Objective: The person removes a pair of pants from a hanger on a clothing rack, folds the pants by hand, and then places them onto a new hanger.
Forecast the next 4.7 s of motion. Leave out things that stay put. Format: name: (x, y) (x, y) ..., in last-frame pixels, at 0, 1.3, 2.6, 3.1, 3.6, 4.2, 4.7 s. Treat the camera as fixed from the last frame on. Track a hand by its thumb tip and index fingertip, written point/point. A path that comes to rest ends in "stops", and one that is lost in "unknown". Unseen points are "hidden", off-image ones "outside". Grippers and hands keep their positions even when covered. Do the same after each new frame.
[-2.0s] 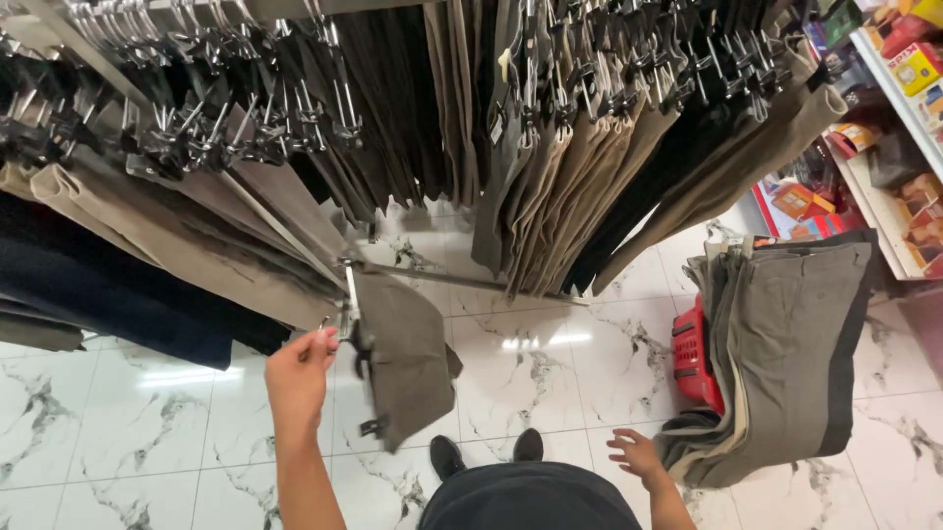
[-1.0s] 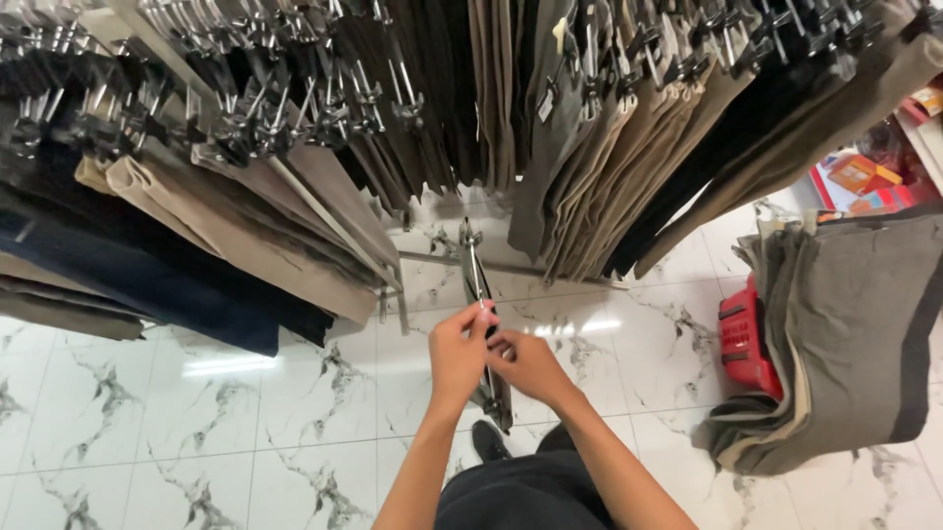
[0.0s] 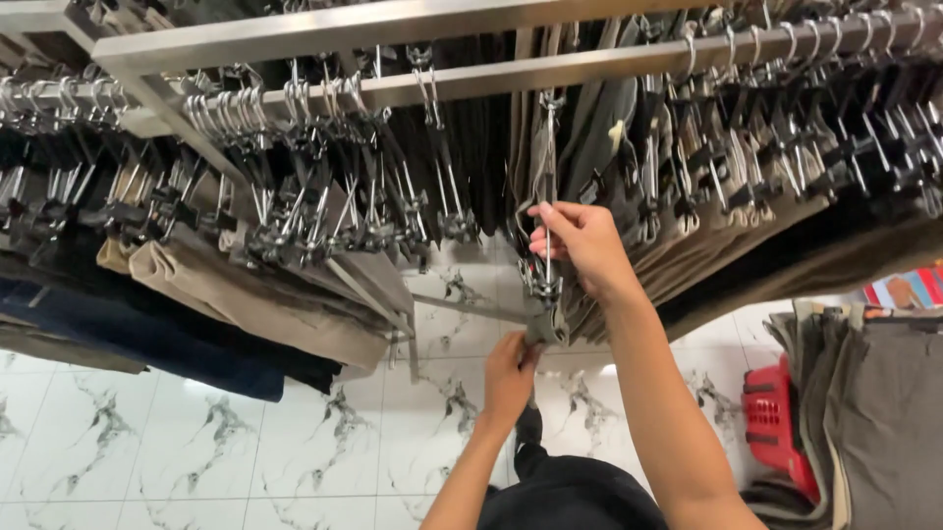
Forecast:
olive-gray pants on clip hanger: (542, 268) (524, 228) (529, 234) (527, 225) (525, 226) (521, 225) (509, 181)
left hand: (537, 340)/(537, 337) (508, 294)/(509, 290) (509, 307)/(511, 298) (518, 311)/(514, 308) (482, 317)/(480, 303) (509, 335)/(504, 329) (437, 482)/(446, 482)
right hand: (543, 205)/(533, 209) (544, 310)/(554, 281) (540, 323)/(540, 320) (537, 313)/(542, 311) (567, 307)/(567, 301) (541, 349)/(539, 343) (609, 197)/(598, 207)

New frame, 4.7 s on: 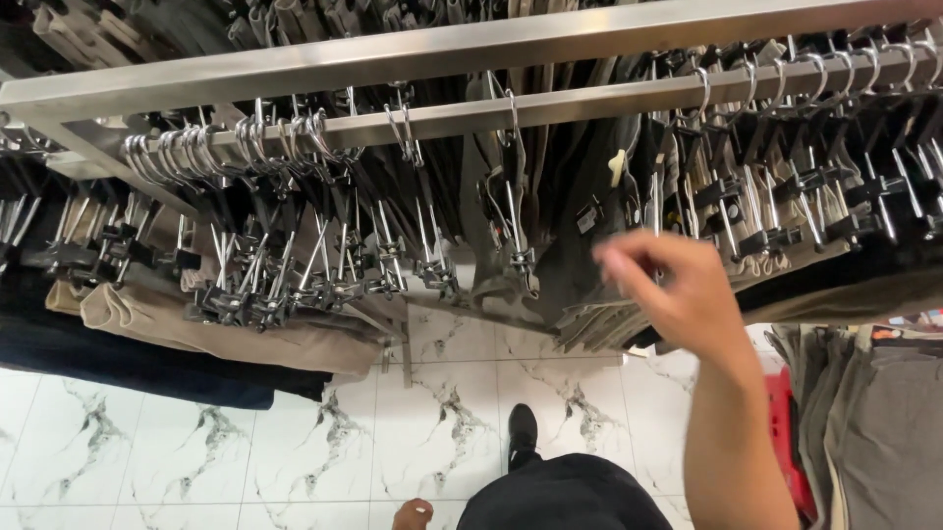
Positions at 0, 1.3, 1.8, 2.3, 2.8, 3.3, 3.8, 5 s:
olive-gray pants on clip hanger: (498, 236) (589, 251) (596, 256) (586, 248) stops
dark gray pants on clip hanger: (586, 236) (586, 236) (586, 236) (586, 236) (586, 236) (586, 236) (586, 236) (761, 233)
right hand: (610, 259)/(598, 269) (666, 114)/(665, 121) (701, 122)/(702, 126) (593, 474)/(599, 450) outside (738, 460)/(727, 460) (738, 411)/(729, 420) (739, 438)/(731, 440)

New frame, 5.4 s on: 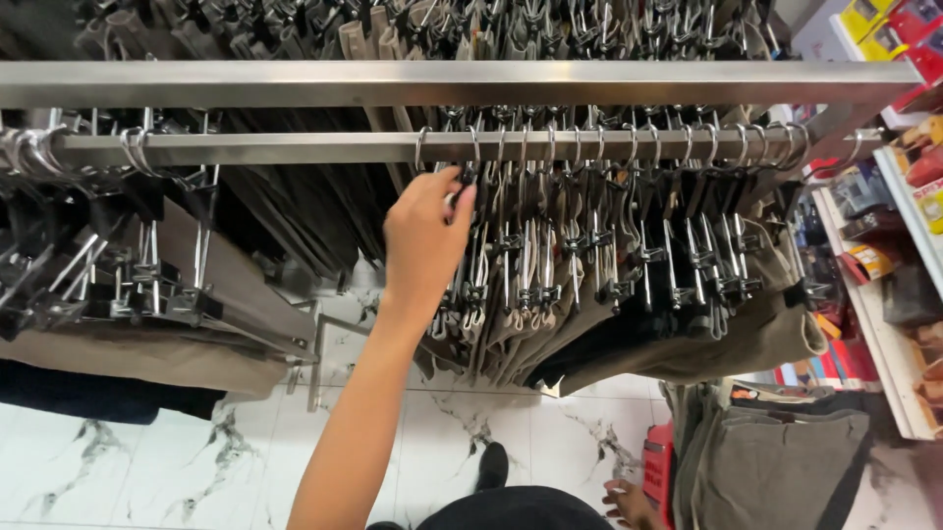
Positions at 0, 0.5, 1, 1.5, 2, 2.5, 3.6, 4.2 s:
olive-gray pants on clip hanger: (433, 339) (429, 306) (447, 337) (447, 325) (449, 331) (449, 282) (449, 292) (453, 314)
left hand: (471, 192)/(460, 169) (424, 172)/(419, 181) (470, 181)/(465, 174) (476, 171)/(475, 165) (482, 221)/(479, 213) (469, 365)/(446, 313) (476, 338)/(458, 314) (436, 403)/(438, 387)
right hand: (612, 484)/(603, 489) (604, 473)/(598, 474) (602, 472)/(598, 475) (605, 478)/(598, 480) (600, 475)/(591, 477) (590, 456)/(584, 447) (561, 343)/(568, 345) (504, 429)/(501, 435)

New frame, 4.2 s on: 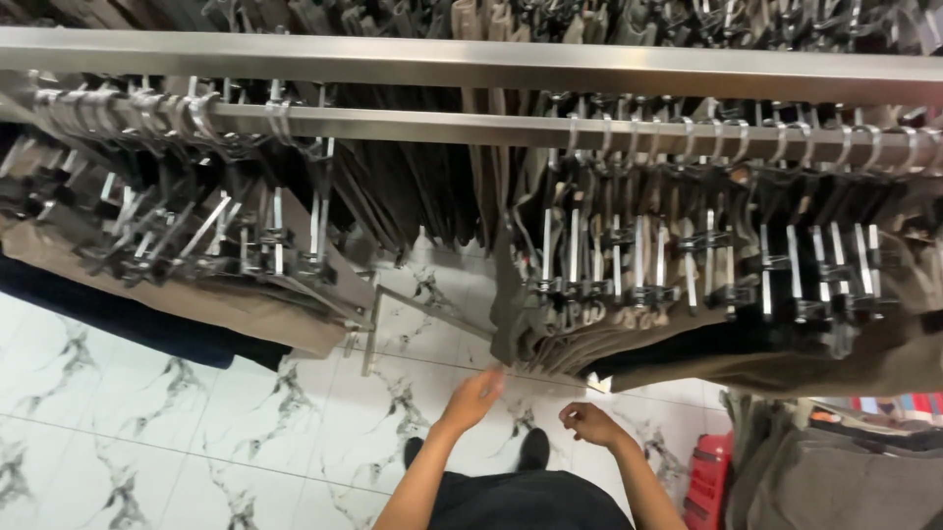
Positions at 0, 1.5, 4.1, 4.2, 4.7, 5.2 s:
empty clip hanger: (317, 213) (426, 225) hidden hidden hidden hidden
left hand: (501, 384)/(503, 368) (334, 494)/(336, 485) unknown
right hand: (563, 417)/(559, 422) (428, 190)/(433, 165) outside outside outside outside

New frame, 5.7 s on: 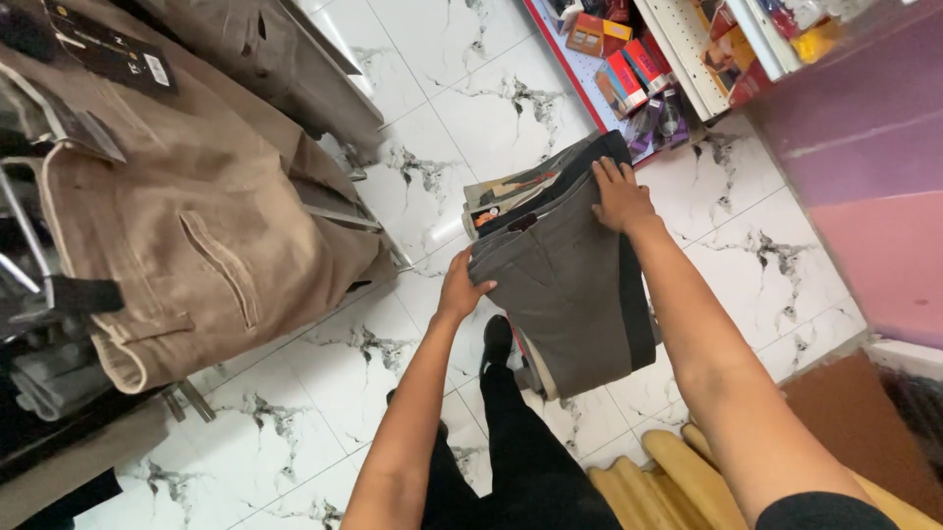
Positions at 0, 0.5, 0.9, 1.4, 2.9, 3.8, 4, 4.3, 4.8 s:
gray pants: (560, 287) (570, 308) (589, 335) (572, 275) (575, 293) (600, 420) (571, 490) (511, 504) (381, 508)
left hand: (494, 280)/(471, 247) (503, 308)/(511, 280) (548, 395)/(558, 373) (496, 261)/(497, 267) (529, 297)/(524, 281) (498, 471)/(478, 461) outside outside outside
right hand: (597, 208)/(596, 167) (643, 264)/(640, 258) (676, 327)/(669, 326) (506, 301)/(517, 258) (589, 276)/(590, 221) outside outside outside outside

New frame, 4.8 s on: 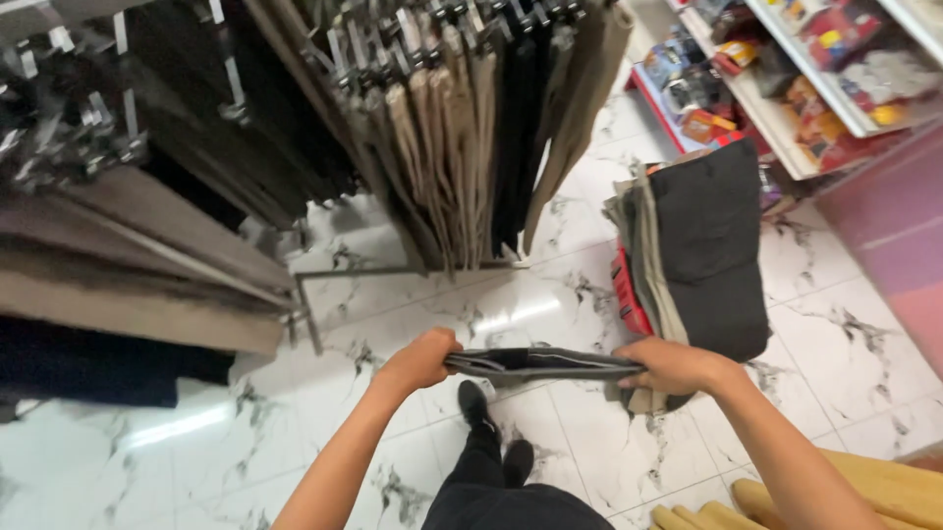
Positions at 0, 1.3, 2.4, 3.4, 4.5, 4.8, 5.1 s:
gray pants: (538, 365) (357, 467) (359, 464) (340, 459) (354, 323) (386, 380) (350, 415)
left hand: (445, 372)/(452, 366) (277, 510)/(275, 492) (266, 488)/(267, 473) (245, 472)/(254, 441) (317, 377)/(322, 343) (314, 398)/(340, 377) (268, 460)/(275, 383)
right hand: (619, 388)/(617, 377) (471, 446)/(470, 452) (435, 407)/(446, 411) (422, 423)/(417, 419) (354, 374)/(348, 341) (439, 395)/(460, 324) (443, 402)/(442, 395)

